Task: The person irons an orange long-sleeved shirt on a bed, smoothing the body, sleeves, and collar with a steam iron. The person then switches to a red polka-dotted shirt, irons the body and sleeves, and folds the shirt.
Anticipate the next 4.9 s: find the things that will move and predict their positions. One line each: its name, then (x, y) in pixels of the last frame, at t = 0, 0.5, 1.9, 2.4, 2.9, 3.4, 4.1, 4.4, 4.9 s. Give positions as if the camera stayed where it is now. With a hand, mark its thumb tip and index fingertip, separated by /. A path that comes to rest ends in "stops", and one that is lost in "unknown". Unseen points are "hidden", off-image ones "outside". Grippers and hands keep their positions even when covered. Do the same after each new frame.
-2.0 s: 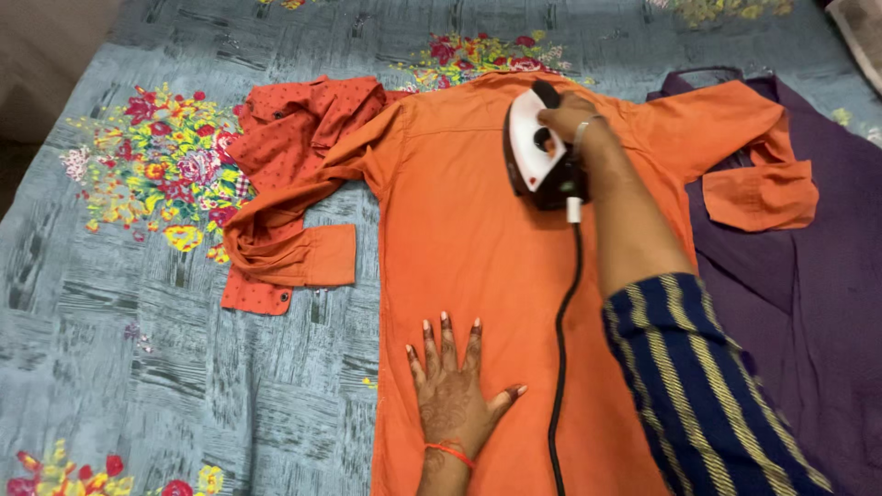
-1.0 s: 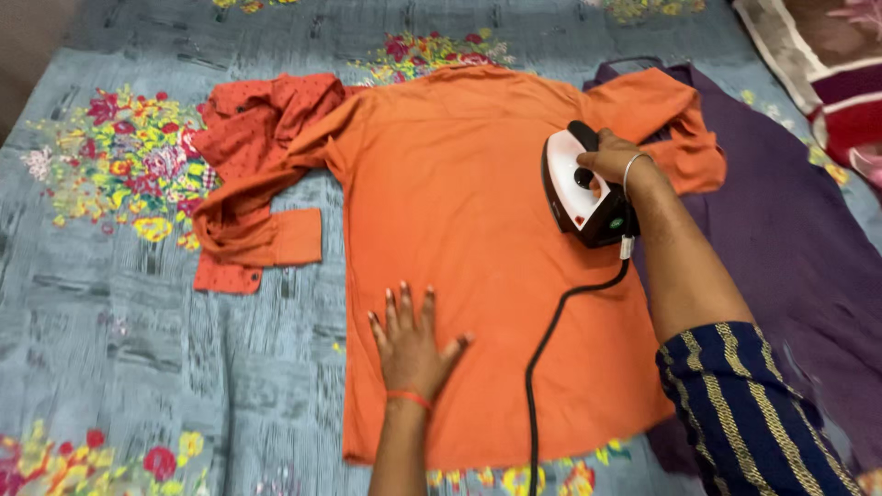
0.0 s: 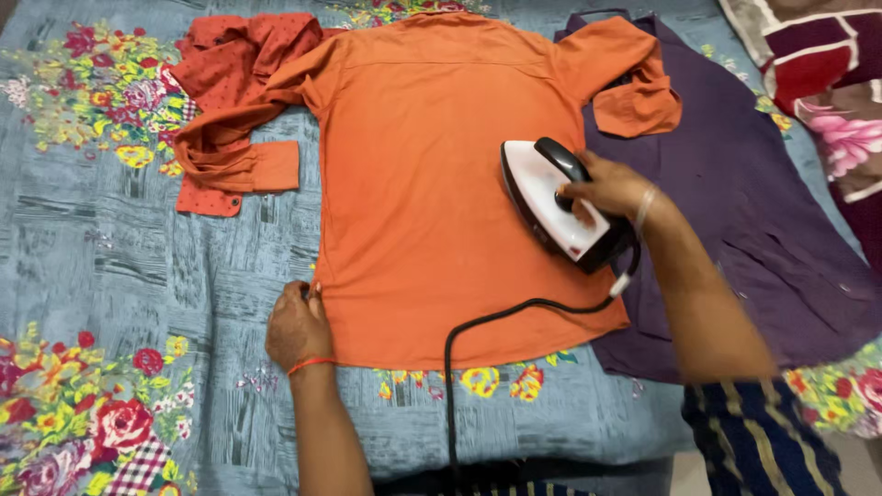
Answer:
white and black electric iron: (562, 204) (532, 208) (478, 235) (449, 176) (405, 299) (498, 369) (588, 276) (575, 242) (568, 192)
orange long-sleeved shirt: (458, 193) (452, 204) (460, 190) (458, 211) (464, 183) (462, 190) (451, 194) stops
left hand: (317, 289)/(301, 287) (318, 300)/(304, 294) (317, 310)/(308, 298) (327, 309)/(307, 298) (302, 293)/(302, 291) (323, 300)/(310, 297) (495, 329)/(462, 269) (495, 330)/(463, 271) (490, 337)/(472, 280)
right hand: (559, 191)/(564, 172) (542, 208)/(538, 182) (490, 225)/(499, 196) (458, 171)/(456, 138) (408, 294)/(387, 256) (500, 356)/(495, 318) (586, 263)/(612, 242) (572, 226)/(604, 201) (573, 177)/(596, 152)

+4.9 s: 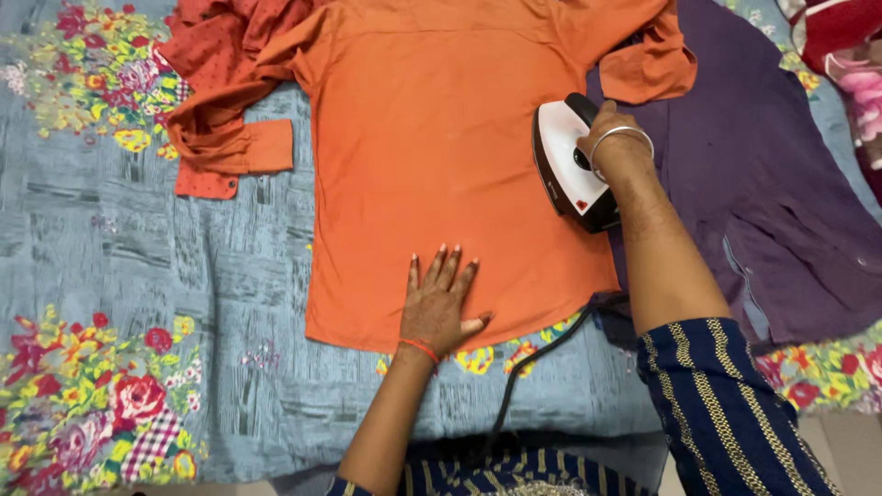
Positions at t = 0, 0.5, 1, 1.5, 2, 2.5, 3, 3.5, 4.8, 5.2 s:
white and black electric iron: (575, 163) (531, 99) (555, 170) (577, 284) (543, 315) (322, 334) (173, 311) stops
orange long-sleeved shirt: (452, 165) (452, 165) (452, 165) (452, 165) (452, 165) (452, 165) (452, 165) (468, 174) (468, 171) (475, 173)
left hand: (490, 314)/(472, 257) (491, 318)/(472, 261) (489, 349)/(494, 292) (488, 348)/(498, 319) (464, 321)/(462, 309) (309, 350)/(274, 323) (277, 242)/(237, 230) (284, 173)/(249, 170) (408, 218)/(390, 206) (487, 281)/(468, 281)
right hand: (582, 144)/(609, 116) (544, 84)/(556, 58) (568, 166)/(567, 137) (596, 275)/(579, 237) (556, 308)/(552, 265) (326, 336)/(343, 299) (268, 334)/(270, 318) (326, 213)/(324, 208) (438, 225)/(432, 198) (500, 183)/(493, 169)

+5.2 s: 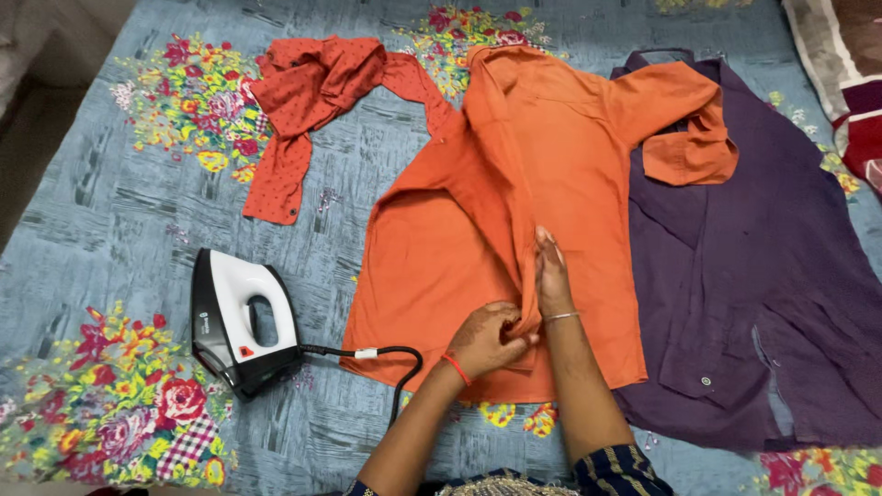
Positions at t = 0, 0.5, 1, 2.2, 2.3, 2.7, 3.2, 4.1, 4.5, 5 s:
orange long-sleeved shirt: (517, 227) (524, 237) (533, 265) (540, 320) (542, 309) (553, 265) (575, 278) (500, 148) (493, 166) (495, 151)
left hand: (523, 331)/(504, 328) (511, 300)/(498, 275) (498, 256)/(490, 247) (543, 235)/(540, 242) (515, 210)/(518, 221) (381, 195)/(387, 164) (443, 267)/(427, 199) (324, 40)/outside (461, 212)/(442, 202) (446, 231)/(446, 232)
right hand: (542, 240)/(535, 226) (537, 282)/(527, 262) (541, 273)/(531, 259) (536, 334)/(522, 317) (546, 329)/(533, 313) (622, 268)/(608, 258) (682, 230)/(666, 232) (614, 64)/(651, 34) (591, 239)/(618, 223) (741, 176)/(760, 167)

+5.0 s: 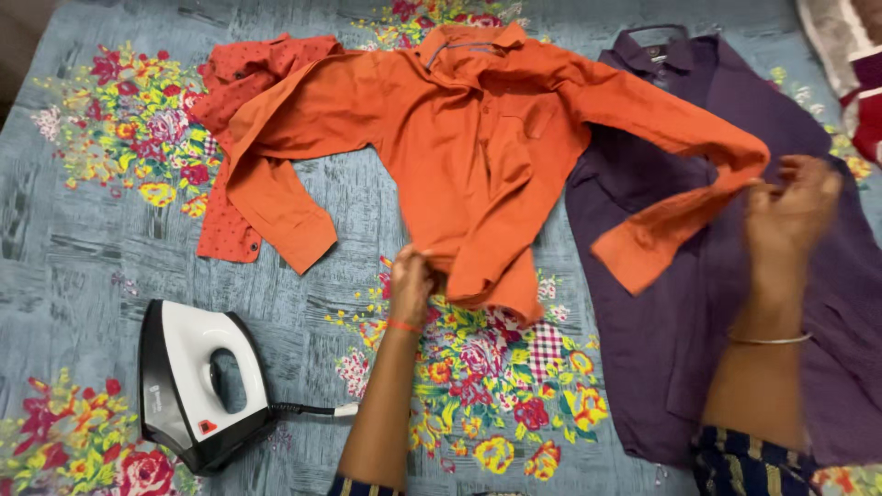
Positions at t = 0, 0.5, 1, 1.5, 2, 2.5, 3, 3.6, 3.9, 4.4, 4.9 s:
orange long-sleeved shirt: (471, 158) (474, 196) (483, 215) (486, 255) (493, 283) (493, 275) (495, 268) (496, 243) (491, 226) (489, 218) (491, 234)
left hand: (424, 253)/(424, 254) (403, 307)/(394, 321) (391, 349)/(392, 328) (358, 402)/(355, 397) (411, 414)/(409, 396) (509, 440)/(504, 436) (475, 396)/(466, 365) (486, 325)/(485, 300) (518, 235)/(498, 197) (527, 235)/(497, 189) (529, 242)/(500, 193)
right hand: (747, 184)/(768, 173) (503, 309)/(492, 293) (623, 324)/(617, 314) (631, 405)/(639, 388) (606, 416)/(613, 390) (552, 400)/(555, 389) (543, 420)/(531, 400) (570, 384)/(569, 376) (633, 252)/(647, 228) (807, 224)/(824, 212) (687, 122)/(688, 114)

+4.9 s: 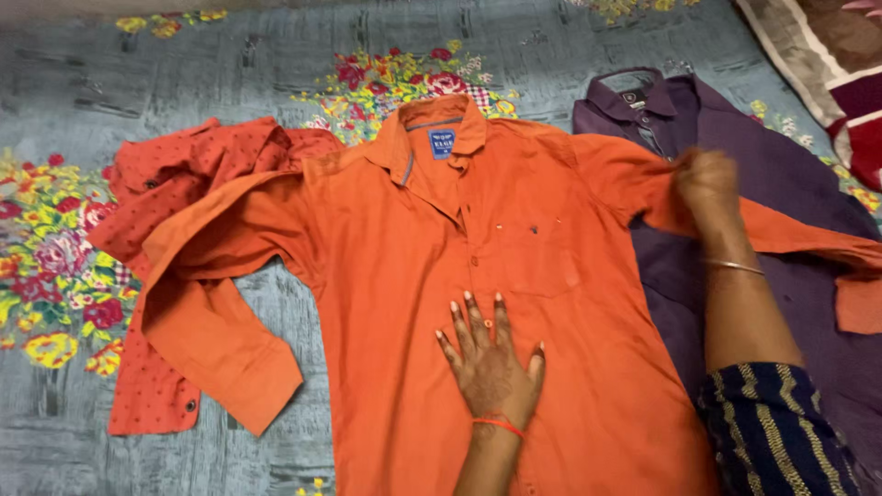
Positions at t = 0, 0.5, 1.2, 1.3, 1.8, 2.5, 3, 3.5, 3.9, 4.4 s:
orange long-sleeved shirt: (482, 310) (490, 301) (496, 293) (497, 291) (499, 290) (499, 288) (505, 286) (497, 284) (485, 279) (494, 278)
left hand: (539, 348)/(494, 291) (541, 343)/(495, 290) (549, 346)/(497, 290) (547, 345)/(498, 288) (550, 352)/(499, 286) (549, 351)/(498, 290) (528, 348)/(502, 310) stops
right hand: (680, 168)/(679, 159) (617, 136)/(619, 127) (442, 158)/(449, 153) (464, 154)/(471, 146) (460, 171)/(469, 152) (461, 163)/(463, 144) (353, 149)/(353, 144) (293, 204)/(269, 174) (231, 210)/(215, 194) (288, 195)/(289, 152)

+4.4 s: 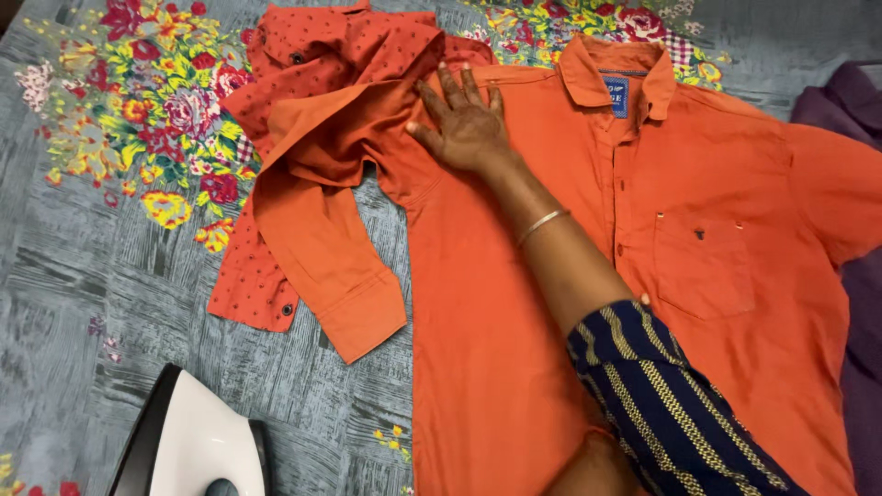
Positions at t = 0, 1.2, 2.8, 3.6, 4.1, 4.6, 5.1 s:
white and black electric iron: (193, 441) (193, 441) (193, 441) (193, 441) (193, 441) (193, 441) (172, 482)
orange long-sleeved shirt: (617, 276) (610, 282) (574, 286) (574, 286) (582, 321) (643, 438) (643, 438)
left hand: (641, 364)/(622, 307) (683, 375)/(634, 296) (664, 365)/(623, 291) outside/(403, 471) outside outside outside/(201, 471)
right hand: (413, 131)/(424, 84) (642, 94)/(647, 95) (664, 286)/(695, 225) outside/(745, 482) outside outside outside

